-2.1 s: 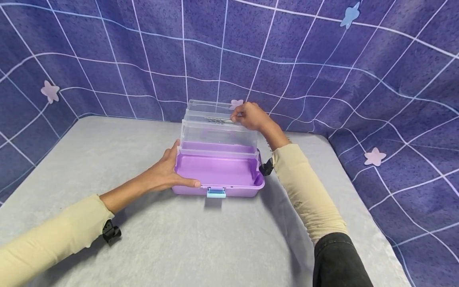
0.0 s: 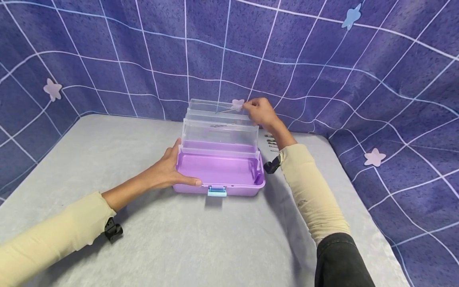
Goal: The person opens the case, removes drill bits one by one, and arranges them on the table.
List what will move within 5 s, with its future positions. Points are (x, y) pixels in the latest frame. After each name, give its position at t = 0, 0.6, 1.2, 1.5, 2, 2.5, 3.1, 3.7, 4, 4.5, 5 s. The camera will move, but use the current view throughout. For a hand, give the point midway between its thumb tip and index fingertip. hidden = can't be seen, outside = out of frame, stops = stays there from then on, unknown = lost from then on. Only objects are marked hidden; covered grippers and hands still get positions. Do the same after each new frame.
long thin silver drill bit: (229, 110) (247, 105) (261, 112) (269, 118) (280, 138) (283, 153) (284, 156) stops
right hand: (239, 108) (257, 109) (272, 119) (280, 124) (290, 140) (291, 154) (293, 158) (292, 157) (292, 157) (292, 156) (284, 148)

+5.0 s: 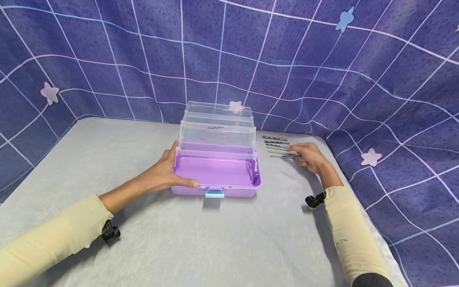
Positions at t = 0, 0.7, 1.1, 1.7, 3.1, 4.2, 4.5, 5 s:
black and silver twist drill bit: (218, 128) (218, 128) (218, 128) (218, 128) (224, 125) (232, 118) (240, 118) (252, 123)
right hand: (282, 149) (260, 126) (247, 118) (233, 120) (231, 125) (240, 120) (247, 120) (259, 127)

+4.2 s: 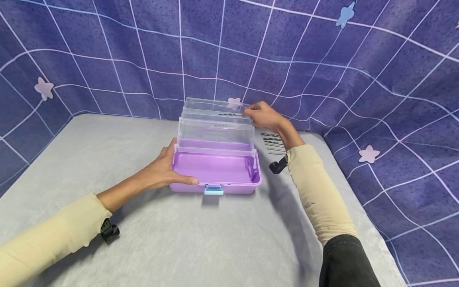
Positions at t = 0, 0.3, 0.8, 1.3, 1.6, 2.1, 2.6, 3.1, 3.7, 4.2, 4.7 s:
black and silver twist drill bit: (231, 115) (239, 115) (251, 120) (263, 126) (272, 130) (280, 150) (280, 158) stops
right hand: (239, 117) (246, 117) (258, 124) (270, 130) (279, 134) (286, 152) (285, 160) (287, 160) (280, 144) (269, 137) (256, 123)

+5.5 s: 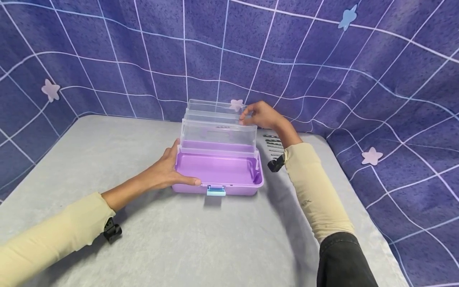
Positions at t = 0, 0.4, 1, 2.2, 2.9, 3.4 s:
short dark twist drill bit: (225, 128) (225, 128) (232, 120) (273, 137) (283, 161) (284, 162)
right hand: (236, 122) (233, 124) (238, 121) (276, 140) (288, 163) (289, 164)

